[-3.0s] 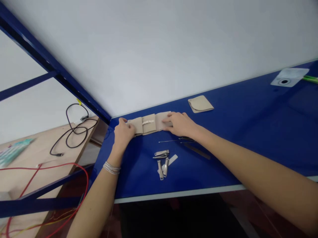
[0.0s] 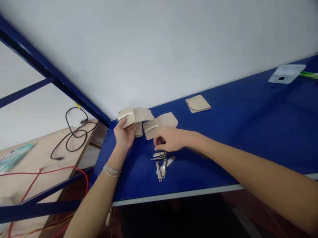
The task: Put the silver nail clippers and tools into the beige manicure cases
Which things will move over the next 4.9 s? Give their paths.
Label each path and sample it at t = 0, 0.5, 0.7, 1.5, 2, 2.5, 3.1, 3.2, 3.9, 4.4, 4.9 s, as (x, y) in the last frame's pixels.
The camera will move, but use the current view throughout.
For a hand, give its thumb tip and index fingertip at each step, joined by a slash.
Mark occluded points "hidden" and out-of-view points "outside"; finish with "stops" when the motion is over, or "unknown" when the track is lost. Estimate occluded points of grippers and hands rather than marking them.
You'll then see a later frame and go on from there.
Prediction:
beige manicure case with elastic strap: (135, 116) (140, 116) (139, 117) (148, 128) (155, 138) (155, 139) (156, 139) (156, 139) (157, 139) (157, 139) (155, 137)
silver nail clipper: (160, 154) (158, 150) (157, 147) (155, 116) (156, 120) (153, 122) (153, 121) stops
left hand: (127, 119)/(129, 115) (129, 117)/(131, 113) (125, 116)/(130, 112) (137, 119)/(139, 118) (149, 124)/(152, 123) (150, 123)/(151, 124) (151, 124)/(152, 125) (151, 124)/(152, 125) (151, 124)/(152, 123) (152, 126)/(152, 123) (149, 125)/(148, 122)
right hand: (158, 150)/(158, 149) (160, 148)/(159, 150) (159, 146)/(158, 147) (156, 116)/(156, 117) (161, 119)/(159, 120) (157, 124)/(155, 123) (158, 122)/(156, 123) (157, 122)/(156, 123) (155, 122)/(155, 123) (154, 123)/(154, 122) (160, 120)/(158, 120)

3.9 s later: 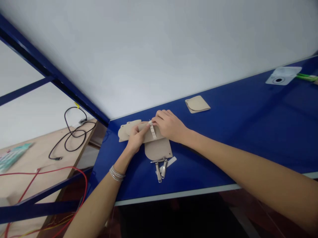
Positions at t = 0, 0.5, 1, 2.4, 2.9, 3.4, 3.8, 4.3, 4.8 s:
beige manicure case with elastic strap: (156, 139) (156, 139) (155, 137) (147, 128) (146, 125) (153, 131) (155, 134) (157, 135) (157, 135)
silver nail clipper: (151, 122) (151, 122) (150, 120) (137, 117) (135, 116) (144, 118) (147, 120) stops
slim silver nail clipper: (158, 161) (158, 161) (158, 161) (155, 162) (146, 142) (154, 121) (155, 122) (155, 120) (153, 122)
left hand: (150, 124)/(152, 123) (152, 127)/(152, 124) (149, 126)/(147, 122) (141, 121)/(138, 118) (140, 121)/(137, 117) (147, 124)/(144, 120) (151, 126)/(148, 121) stops
right hand: (154, 122)/(154, 123) (154, 123)/(153, 123) (160, 120)/(157, 120) (160, 166)/(161, 160) (150, 143)/(152, 144) (158, 122)/(157, 123) (156, 122)/(155, 122) (157, 119)/(156, 121) (155, 121)/(152, 122)

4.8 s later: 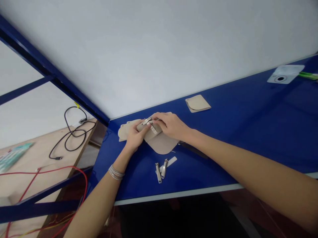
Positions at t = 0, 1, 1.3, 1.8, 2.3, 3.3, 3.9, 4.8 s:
beige manicure case with elastic strap: (158, 135) (158, 135) (158, 135) (157, 135) (146, 127) (148, 127) stops
silver nail clipper: (147, 121) (147, 118) (147, 118) (146, 120) (135, 118) (136, 119) stops
slim silver nail clipper: (153, 121) (151, 121) (150, 120) (147, 123) (136, 121) (138, 122) stops
slender silver manicure tool: hidden (185, 144) (185, 144) (185, 144) (185, 144) hidden (186, 144) (166, 138)
small silver nail clipper: (158, 173) (158, 173) (158, 173) (158, 173) (158, 173) (157, 165) (157, 162) (157, 162)
left hand: (151, 125)/(150, 122) (149, 125)/(145, 116) (149, 125)/(146, 117) (151, 126)/(146, 117) (140, 120)/(134, 115) (141, 122)/(136, 116) stops
right hand: (155, 121)/(152, 122) (158, 119)/(153, 117) (159, 118)/(155, 119) (157, 122)/(151, 121) (154, 140)/(153, 140) (157, 162)/(153, 157) (185, 146)/(180, 138) (169, 141)/(168, 141)

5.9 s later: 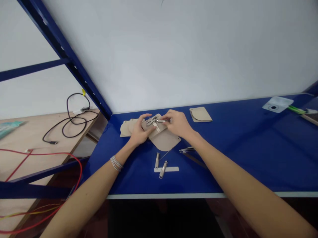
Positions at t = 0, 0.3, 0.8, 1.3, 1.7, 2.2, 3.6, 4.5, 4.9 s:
slender silver manicure tool: (161, 122) (162, 125) (161, 126) (159, 127) (159, 127) (158, 127) stops
right hand: (164, 122)/(160, 120) (167, 126)/(161, 125) (164, 126)/(160, 126) (163, 127)/(158, 127) (163, 127)/(158, 127) (162, 127)/(158, 127) (162, 125)/(160, 124) (160, 125)/(160, 118) (162, 124)/(158, 118)

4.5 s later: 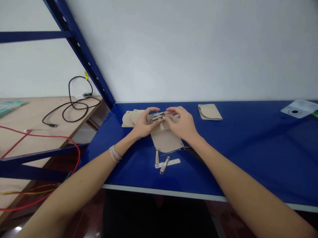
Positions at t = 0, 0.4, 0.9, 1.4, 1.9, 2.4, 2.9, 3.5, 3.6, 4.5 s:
beige manicure case with elastic strap: (164, 132) (164, 133) (164, 133) (163, 130) (157, 118) (158, 118) (159, 118) (159, 118) (159, 118) hidden
silver nail clipper: (158, 114) (157, 115) (156, 116) (155, 114) (145, 109) (146, 109) (147, 109) (147, 110) (147, 110) hidden
slim silver nail clipper: (158, 117) (157, 118) (157, 118) (156, 117) (147, 111) (148, 111) (148, 111) (148, 112) (149, 112) hidden
slender silver manicure tool: (160, 119) (161, 119) (160, 120) (159, 118) (149, 112) (150, 112) (151, 113) (151, 113) (151, 113) hidden
short flat silver nail file: (169, 163) (169, 163) (169, 163) (169, 163) (169, 163) (169, 163) (169, 163) (162, 163) (162, 163) (161, 151)
left hand: (162, 122)/(160, 110) (163, 122)/(161, 110) (163, 122)/(161, 110) (161, 121)/(158, 109) (152, 113)/(145, 103) (152, 114)/(146, 104) stops
right hand: (165, 118)/(166, 111) (168, 117)/(164, 111) (167, 119)/(162, 112) (168, 117)/(163, 111) (161, 147)/(159, 144) (159, 150)/(156, 146) (175, 168)/(172, 157) (166, 162)/(163, 155) (166, 160)/(162, 156) (166, 151)/(161, 149)

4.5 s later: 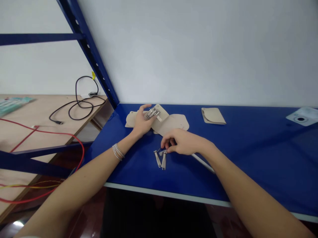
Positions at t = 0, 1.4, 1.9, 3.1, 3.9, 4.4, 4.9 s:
beige manicure case with elastic strap: hidden (171, 129) (171, 131) (171, 134) (170, 133) (162, 119) (163, 121)
silver nail clipper: hidden (159, 119) (159, 119) (160, 121) (159, 120) (149, 112) (151, 113)
slim silver nail clipper: hidden (161, 120) (161, 120) (162, 122) (161, 121) (149, 114) (152, 115)
slender silver manicure tool: hidden (163, 122) (163, 122) (164, 124) (163, 123) (152, 116) (154, 117)
short flat silver nail file: (163, 152) (175, 116) (173, 119) (169, 124) (168, 125) (156, 118) (158, 120)
thin silver ear pick: (158, 150) (158, 150) (158, 150) (158, 150) (158, 150) (162, 149) (164, 131)
right hand: (168, 152)/(163, 151) (178, 115)/(183, 109) (178, 118)/(182, 113) (171, 123)/(172, 123) (171, 123)/(171, 120) (168, 148)/(163, 148) (171, 132)/(162, 132)

